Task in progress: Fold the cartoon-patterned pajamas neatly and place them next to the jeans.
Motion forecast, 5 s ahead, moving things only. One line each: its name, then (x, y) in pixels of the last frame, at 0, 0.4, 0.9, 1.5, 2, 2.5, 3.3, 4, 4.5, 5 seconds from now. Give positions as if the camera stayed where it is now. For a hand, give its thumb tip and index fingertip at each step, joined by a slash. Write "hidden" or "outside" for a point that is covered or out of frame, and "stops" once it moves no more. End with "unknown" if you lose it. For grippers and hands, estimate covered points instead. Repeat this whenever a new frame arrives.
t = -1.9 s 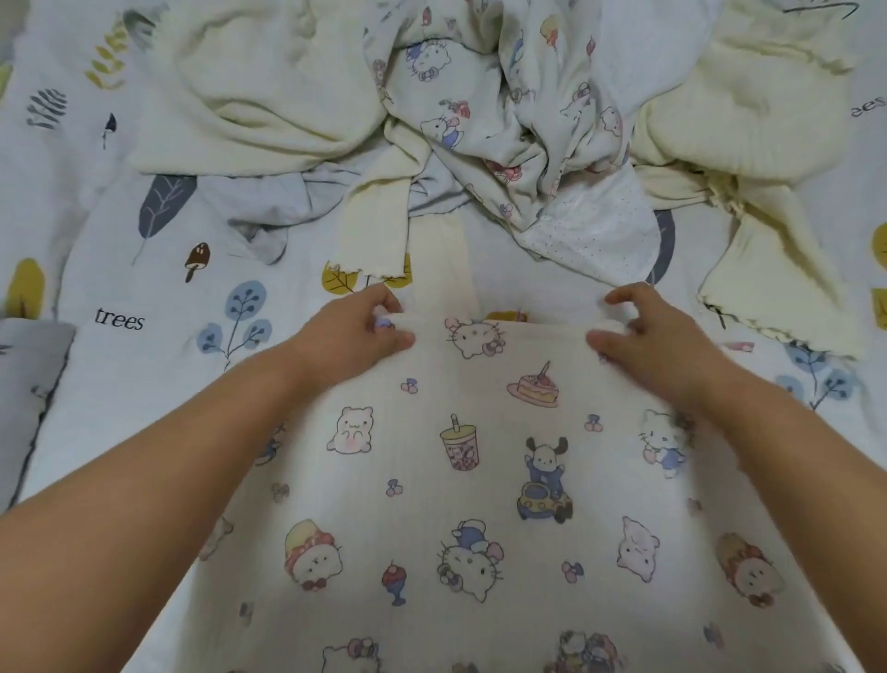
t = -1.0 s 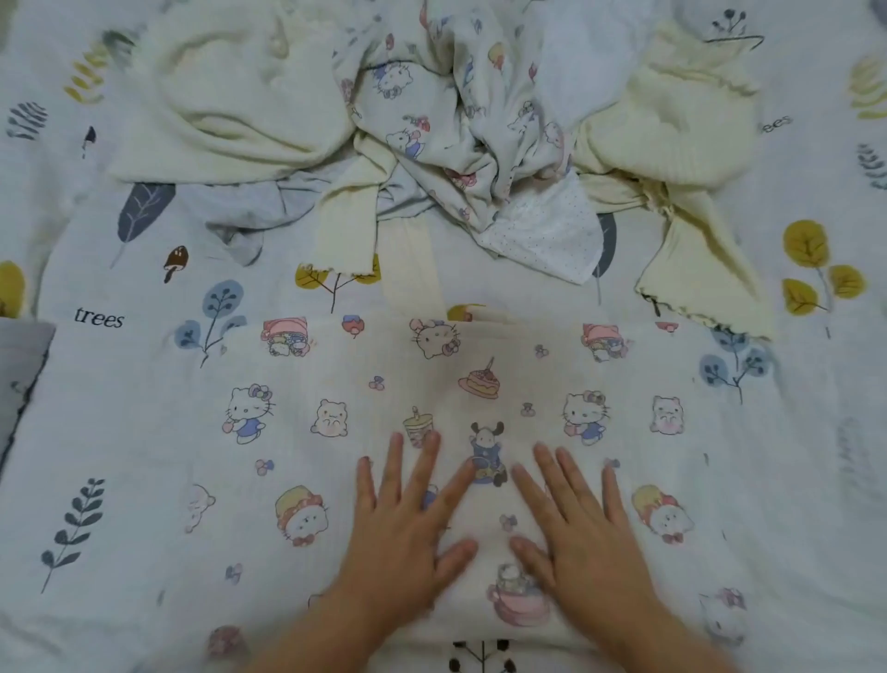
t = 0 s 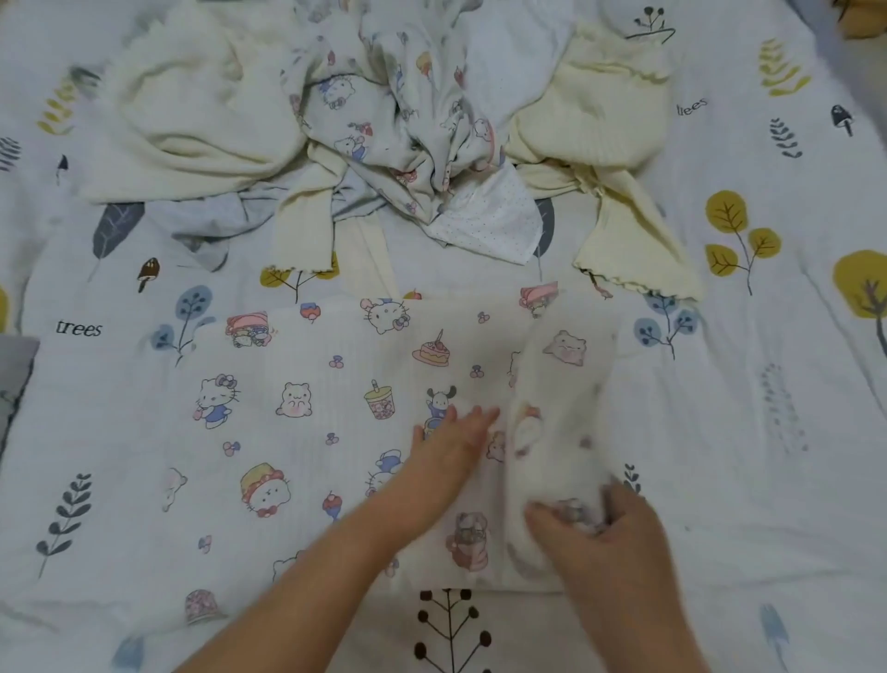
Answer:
cartoon-patterned pajama top: (388, 451) (353, 452) (353, 443) (289, 447) (272, 460) (272, 449) (268, 445) (283, 461) (221, 521) outside
left hand: (466, 410)/(451, 390) (315, 339)/(361, 369) (404, 350)/(399, 376) (228, 344)/(236, 337) (172, 394)/(158, 401) (192, 351)/(196, 366) (250, 447)/(235, 386) (239, 453)/(210, 445) (182, 520)/(166, 458) outside
right hand: (520, 512)/(526, 478) (313, 598)/(346, 497) (353, 585)/(357, 533) (322, 515)/(390, 414) (315, 492)/(342, 415) (318, 360)/(353, 297) (282, 477)/(333, 424) (347, 435)/(372, 420) (290, 476)/(307, 435) outside

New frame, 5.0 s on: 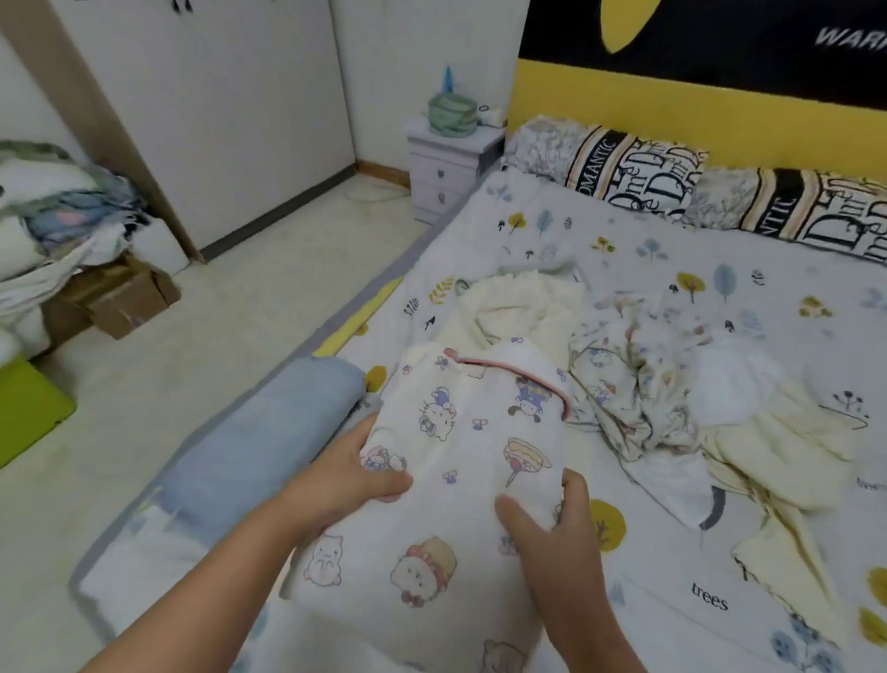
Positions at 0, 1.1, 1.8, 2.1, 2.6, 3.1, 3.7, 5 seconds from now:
cartoon-patterned pajama top: (443, 506) (245, 425) (254, 426) (256, 413) stops
left hand: (413, 480)/(412, 423) (230, 416)/(236, 393) (227, 382)/(211, 362) (255, 414)/(256, 380) (258, 406)/(265, 375) (272, 387)/(291, 381) (503, 445)/(511, 436) (616, 431)/(643, 387)
right hand: (499, 499)/(523, 474) (279, 423)/(316, 416) (318, 395)/(356, 396) (260, 416)/(292, 389) (263, 407)/(301, 386) (278, 421)/(294, 414) (552, 494)/(552, 478) (615, 429)/(659, 387)

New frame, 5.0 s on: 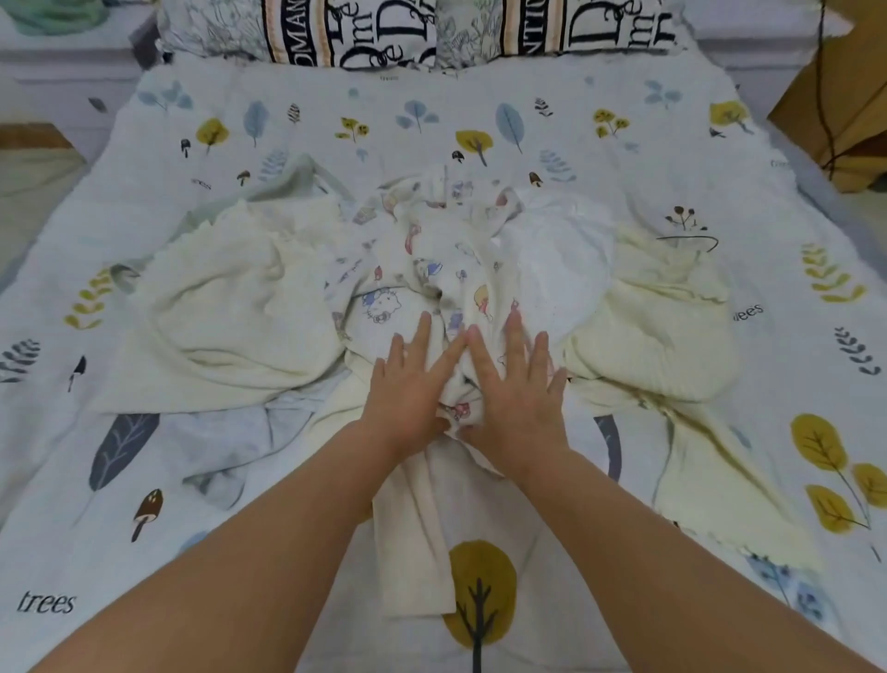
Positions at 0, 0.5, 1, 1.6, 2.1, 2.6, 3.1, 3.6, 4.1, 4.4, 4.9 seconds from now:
cartoon-patterned pajama pants: (423, 291) (431, 370) (437, 506) hidden hidden hidden hidden hidden hidden hidden hidden
left hand: (449, 413)/(458, 326) (425, 482)/(442, 489) outside unknown
right hand: (444, 418)/(476, 324) (481, 501)/(462, 495) unknown

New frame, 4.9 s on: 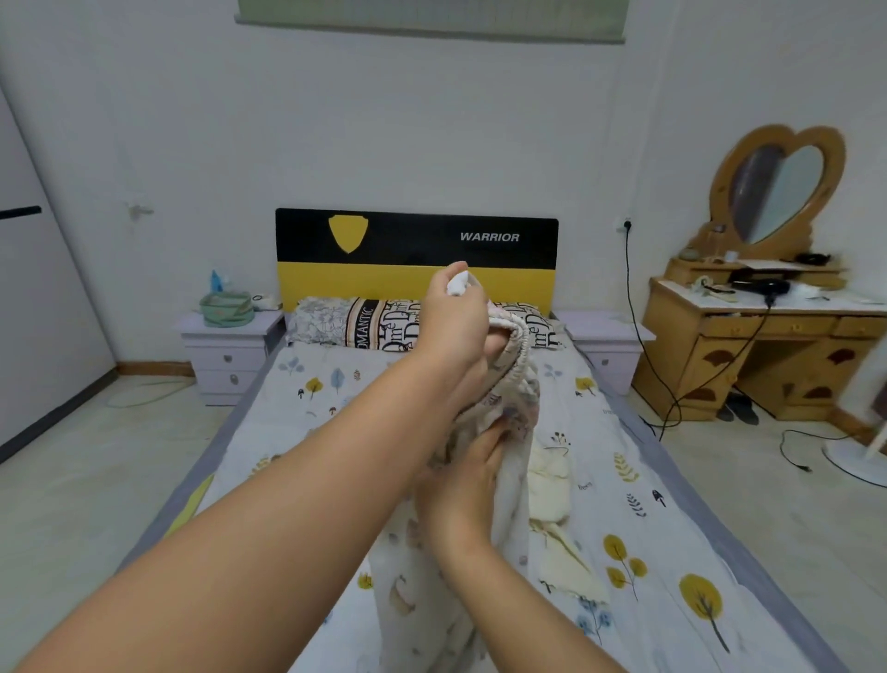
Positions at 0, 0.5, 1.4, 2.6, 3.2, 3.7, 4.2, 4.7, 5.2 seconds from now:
cartoon-patterned pajama pants: (464, 513) (457, 498) (581, 556) outside outside outside outside outside outside
left hand: (474, 298)/(473, 264) (387, 304)/(387, 310) (553, 358)/(547, 362) (652, 598)/(640, 568) (681, 607)/(666, 576) (658, 659)/(656, 651) (500, 663)/(486, 632) outside (458, 629)/(453, 628)
right hand: (399, 444)/(504, 418) (558, 441)/(550, 451) (760, 505)/(752, 496) outside outside outside (584, 637)/(579, 608) outside/(531, 667) (539, 610)/(538, 596)

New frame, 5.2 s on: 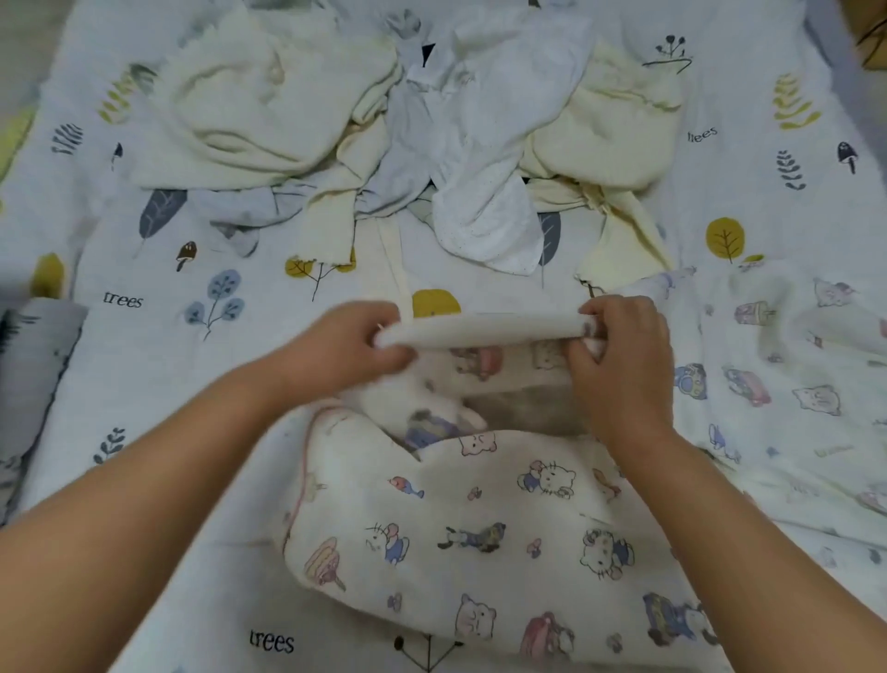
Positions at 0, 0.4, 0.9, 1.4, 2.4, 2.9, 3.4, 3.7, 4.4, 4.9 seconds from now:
cartoon-patterned pajama pants: (610, 472) (564, 444) (523, 438) (504, 441) (483, 404) (509, 423) (481, 421) (472, 433) (514, 450) (503, 434)
left hand: (415, 354)/(402, 353) (267, 337)/(236, 319) (182, 315)/(159, 330) (255, 336)/(223, 328) (198, 338)/(167, 332) (319, 409)/(293, 402) (178, 460)/(141, 461) (169, 419)/(174, 430) (111, 538)/(75, 536) (376, 514)/(368, 449)
right hand: (577, 334)/(581, 311) (514, 402)/(510, 369) (504, 424)/(502, 430) (489, 320)/(495, 298) (400, 389)/(410, 342) (411, 418)/(449, 402) (366, 412)/(380, 428) (369, 452)/(388, 395) (329, 667)/(339, 629) (573, 549)/(609, 493)

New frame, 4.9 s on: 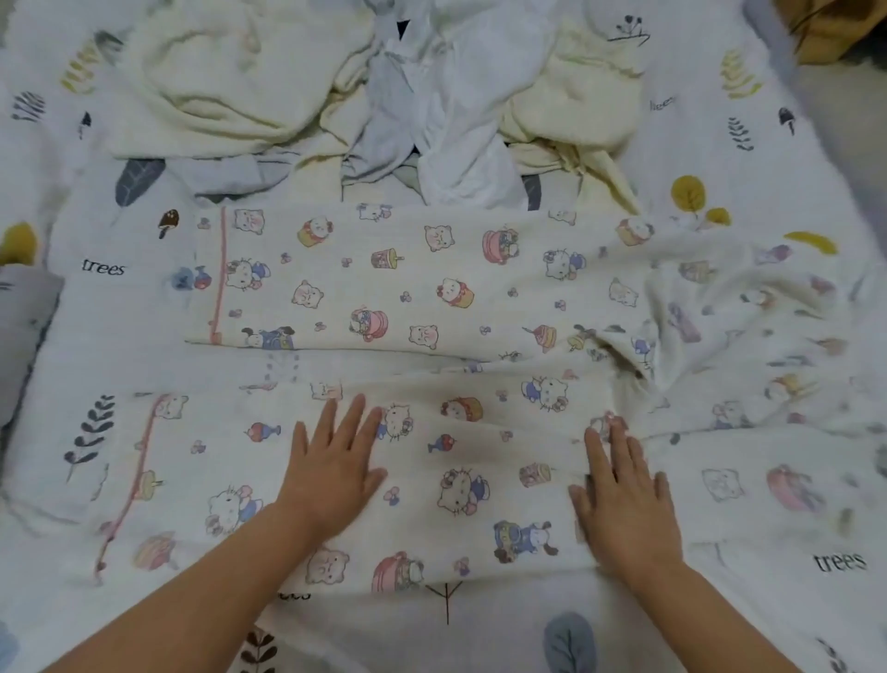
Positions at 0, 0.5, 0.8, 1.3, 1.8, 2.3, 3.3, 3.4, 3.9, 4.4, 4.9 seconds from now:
cartoon-patterned pajama pants: (520, 382) (520, 382) (520, 382) (520, 382) (579, 311) (557, 309) (583, 351) (583, 351) (583, 351) (588, 340) (550, 339)
left hand: (385, 460)/(372, 400) (530, 437)/(540, 396) (655, 487)/(663, 445) (691, 493)/(705, 446) (706, 310)/(705, 318) (598, 233)/(583, 232) (657, 246)/(649, 219) (704, 267)/(709, 231) (604, 291)/(574, 253) (502, 344)/(467, 327) (326, 359)/(331, 353)
right hand: (574, 474)/(605, 419) (715, 521)/(703, 457) (786, 518)/(779, 445) (857, 481)/(820, 411) outside (797, 269)/(799, 281) outside (882, 294)/outside (782, 336)/(804, 309) (635, 356)/(624, 343) (521, 323)/(516, 300)

